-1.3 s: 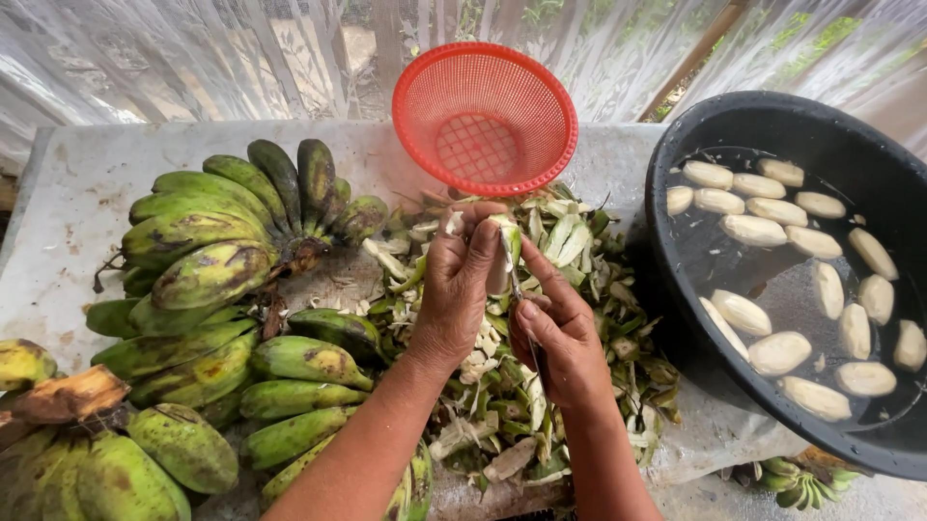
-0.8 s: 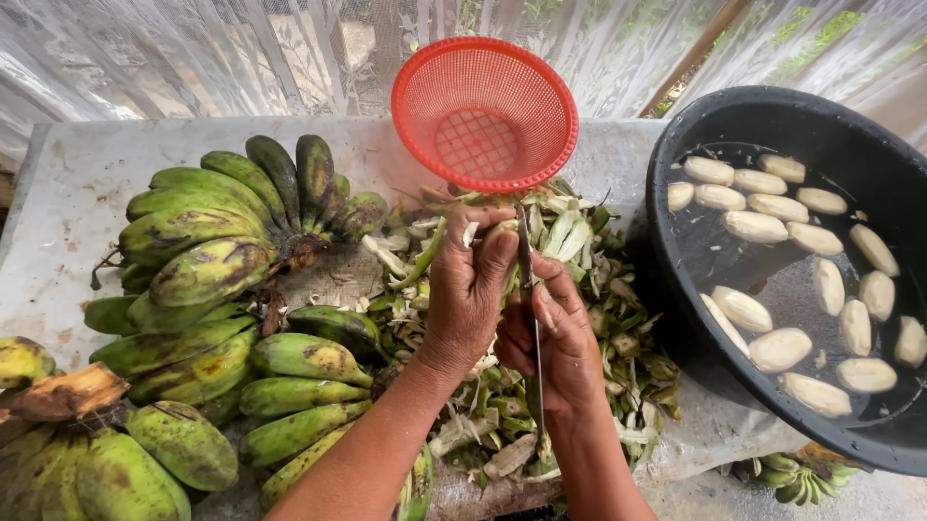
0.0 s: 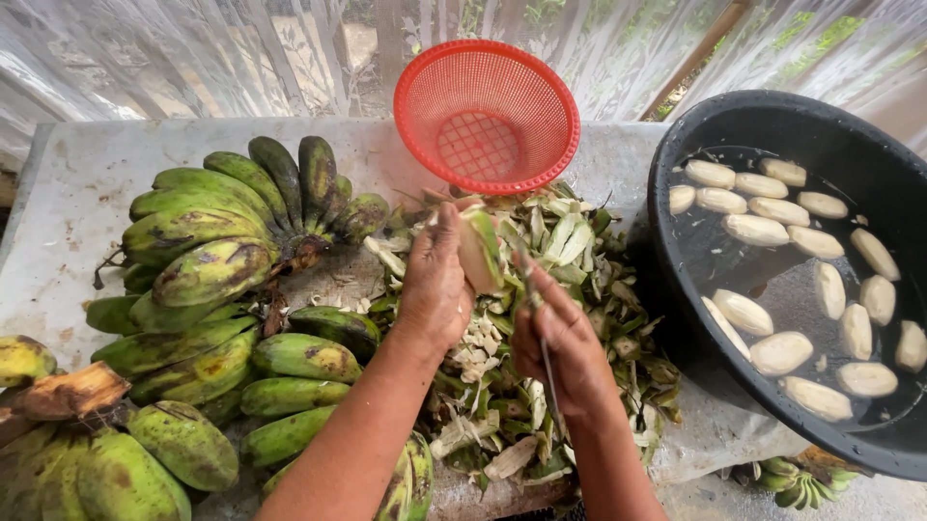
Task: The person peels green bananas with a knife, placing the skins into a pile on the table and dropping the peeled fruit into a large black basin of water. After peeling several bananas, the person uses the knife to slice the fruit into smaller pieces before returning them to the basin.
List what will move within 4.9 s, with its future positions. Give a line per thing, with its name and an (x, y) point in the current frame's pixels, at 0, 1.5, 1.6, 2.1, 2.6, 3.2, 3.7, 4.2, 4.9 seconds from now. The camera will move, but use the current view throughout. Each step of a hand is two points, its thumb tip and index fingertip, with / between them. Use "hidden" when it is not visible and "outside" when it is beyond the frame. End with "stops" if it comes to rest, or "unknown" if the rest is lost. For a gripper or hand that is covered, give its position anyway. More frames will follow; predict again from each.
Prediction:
partly peeled banana: (479, 250) (483, 244) (484, 244) (506, 246) (488, 243) (486, 246) (494, 254) (510, 252) (507, 242)
knife: (540, 333) (510, 342) (513, 346) (525, 324) (521, 341) (495, 310) (513, 333) (553, 325) (541, 343)
left hand: (439, 211)/(473, 206) (464, 216)/(493, 200) (458, 213)/(493, 199) (496, 223)/(518, 208) (456, 212)/(490, 205) (449, 211)/(492, 210) (458, 212)/(495, 214) (496, 230)/(506, 209) (492, 226)/(502, 196)
right hand: (542, 311)/(518, 262) (530, 315)/(504, 277) (534, 316)/(508, 280) (541, 308)/(513, 284) (524, 313)/(511, 269) (492, 335)/(508, 266) (510, 319)/(512, 281) (578, 300)/(539, 294) (534, 321)/(533, 264)

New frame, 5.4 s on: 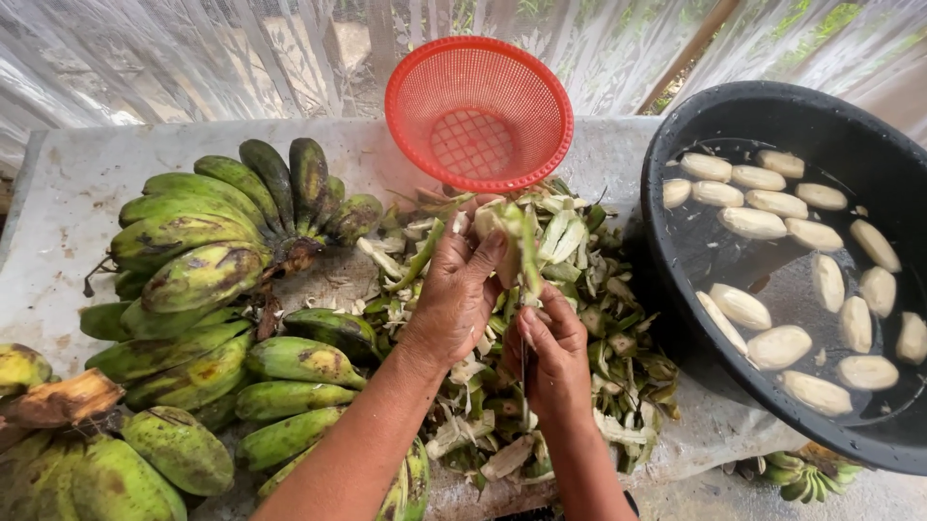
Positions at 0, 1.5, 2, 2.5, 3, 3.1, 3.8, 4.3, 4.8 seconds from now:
partly peeled banana: (503, 240) (529, 254) (511, 241) (522, 243) (503, 239) (497, 236) (499, 243) (503, 242) (489, 239)
knife: (524, 355) (579, 311) (539, 321) (543, 318) (550, 314) (540, 317) (506, 295) (552, 315) (527, 297)
left hand: (495, 230)/(498, 196) (539, 268)/(538, 228) (502, 234)/(509, 206) (535, 254)/(530, 215) (481, 224)/(496, 205) (473, 219)/(490, 200) (477, 223)/(497, 218) (478, 220)/(501, 207) (457, 214)/(486, 202)
right hand: (528, 309)/(526, 269) (605, 275)/(557, 277) (539, 308)/(536, 249) (564, 289)/(544, 265) (575, 274)/(532, 267) (556, 299)/(518, 260) (508, 326)/(522, 268) (576, 288)/(539, 284) (526, 325)/(567, 259)

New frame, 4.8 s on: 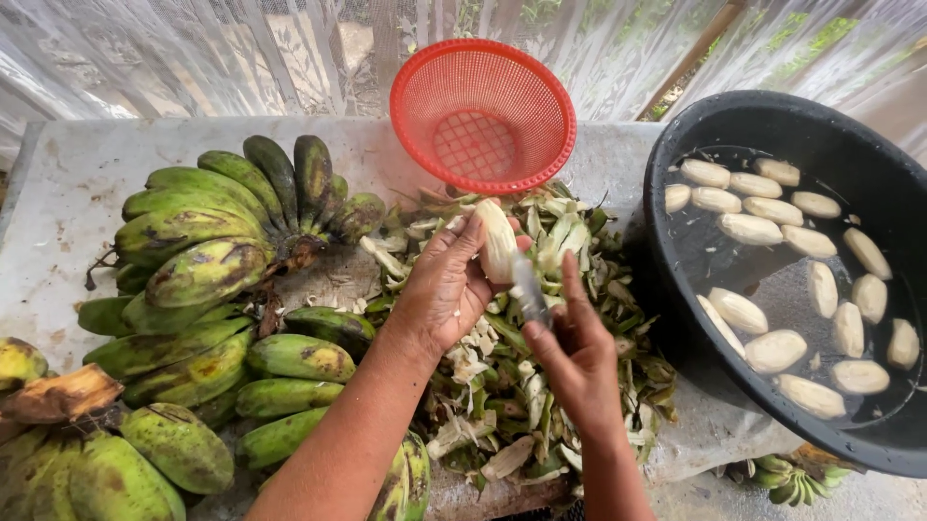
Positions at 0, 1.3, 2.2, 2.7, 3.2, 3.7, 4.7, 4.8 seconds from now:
partly peeled banana: (497, 242) (495, 257) (491, 258) (486, 255) (491, 261) (490, 263) (489, 256) (485, 249)
knife: (533, 300) (553, 281) (509, 287) (487, 312) (520, 275) (536, 261) (505, 286) (482, 302)
left hand: (467, 216)/(495, 205) (485, 216)/(518, 218) (479, 224)/(508, 220) (473, 219)/(501, 215) (485, 224)/(512, 226) (482, 222)/(511, 222) (473, 215)/(502, 214) (467, 209)/(499, 207)
right hand: (532, 328)/(573, 263) (559, 289)/(547, 286) (520, 302)/(524, 311) (504, 327)/(513, 340) (526, 288)/(517, 285) (541, 279)/(536, 290) (518, 297)/(519, 304) (496, 322)/(513, 329)

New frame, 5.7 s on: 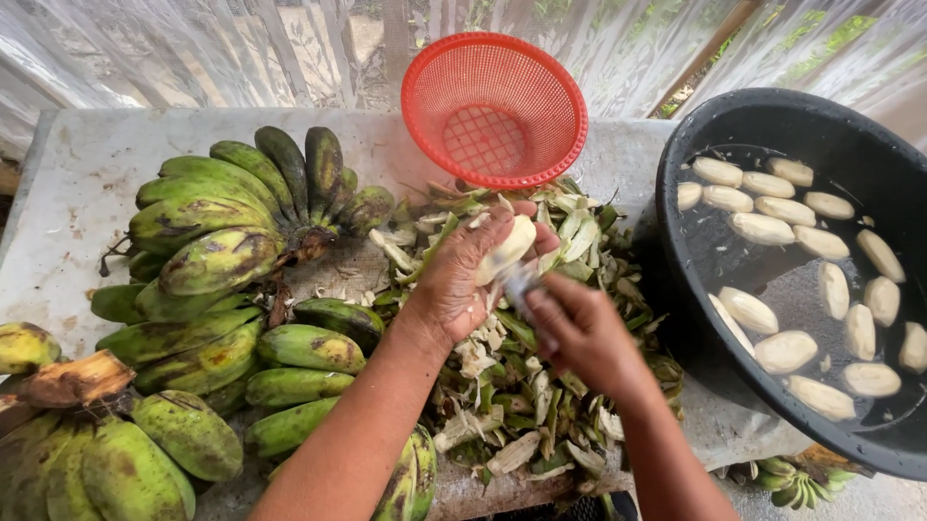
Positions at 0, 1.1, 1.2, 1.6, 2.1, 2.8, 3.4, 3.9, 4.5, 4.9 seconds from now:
partly peeled banana: (505, 247) (489, 242) (488, 240) (479, 239) (511, 220) (506, 248) (508, 244) (511, 249) (497, 235) (495, 239)
knife: (521, 289) (515, 277) (498, 289) (501, 278) (571, 305) (554, 246) (570, 253) (557, 241) (506, 292) (535, 238)
left hand: (498, 211)/(528, 211) (473, 205)/(505, 200) (465, 206)/(502, 200) (457, 212)/(488, 208) (475, 208)/(510, 209) (494, 210)/(525, 207) (485, 203)/(526, 207) (492, 209)/(527, 216) (470, 201)/(503, 200) (471, 202)/(507, 203)
right hand: (535, 292)/(532, 311) (522, 290)/(525, 304) (511, 302)/(515, 305) (505, 296)/(515, 278) (572, 270)/(548, 280) (560, 260)/(562, 285) (577, 264)/(568, 278) (564, 257)/(567, 276) (527, 300)/(537, 315) (545, 258)/(547, 283)

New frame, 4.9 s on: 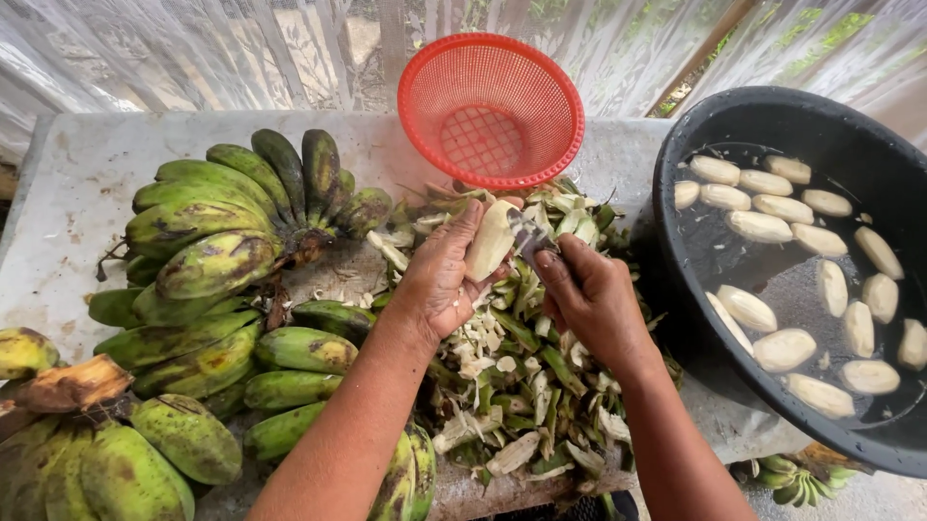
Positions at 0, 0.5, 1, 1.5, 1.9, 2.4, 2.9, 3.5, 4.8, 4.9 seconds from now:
partly peeled banana: (491, 240) (485, 240) (486, 241) (484, 241) (486, 244) (485, 241) (487, 246) (492, 240) (518, 243) (518, 247)
knife: (530, 239) (535, 264) (491, 307) (503, 282) (487, 299) (503, 290) (492, 299) (537, 271) (583, 335) (593, 334)
left hand: (466, 203)/(502, 204) (454, 199)/(501, 206) (465, 205)/(495, 198) (464, 203)/(499, 203) (469, 206)/(503, 208) (455, 197)/(497, 214) (474, 206)/(512, 206) (467, 203)/(500, 205) (485, 205)/(524, 208) (489, 210)/(529, 214)
right hand: (540, 258)/(543, 284) (546, 284)/(540, 300) (510, 316)/(520, 318) (514, 292)/(519, 303) (503, 311)/(516, 315) (518, 301)/(519, 314) (505, 312)/(520, 319) (546, 292)/(529, 292) (609, 292)/(574, 267) (619, 293)/(581, 260)

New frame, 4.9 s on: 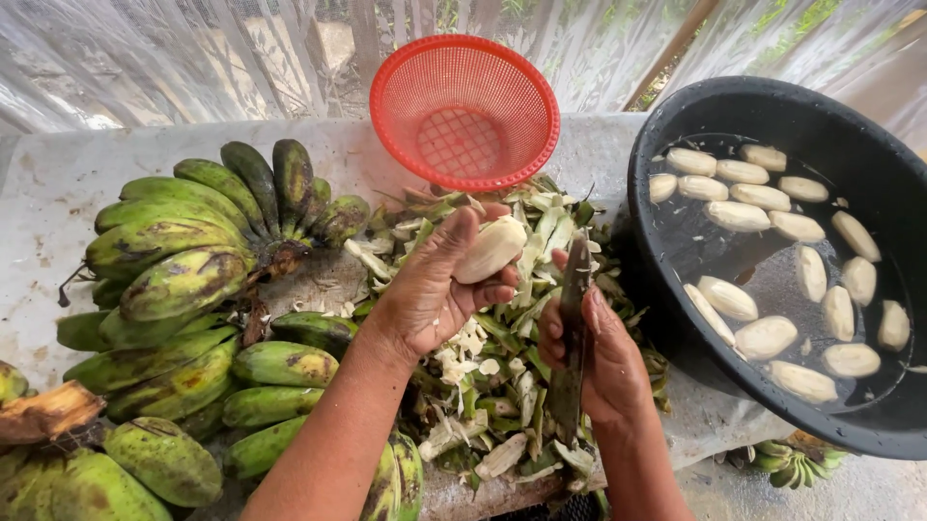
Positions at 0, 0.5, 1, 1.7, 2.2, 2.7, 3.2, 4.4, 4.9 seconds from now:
partly peeled banana: (490, 249) (492, 252) (483, 258) (480, 250) stops
knife: (571, 333) (515, 284) (513, 294) (486, 299) (491, 279) (523, 268) (474, 295) (490, 265) (486, 273)
left hand: (456, 213)/(499, 215) (464, 217)/(502, 230) (457, 219)/(500, 230) (456, 217)/(488, 210) (468, 223)/(496, 217) (457, 222)/(489, 212) (447, 219)/(476, 209) (460, 227)/(488, 215) (460, 228)/(484, 216)
right hand: (594, 291)/(557, 259) (514, 306)/(530, 242) (511, 316)/(523, 254) (499, 328)/(490, 274) (502, 309)/(498, 257) (529, 287)/(531, 237) (488, 323)/(479, 270) (502, 294)/(502, 245) (503, 304)/(500, 251)

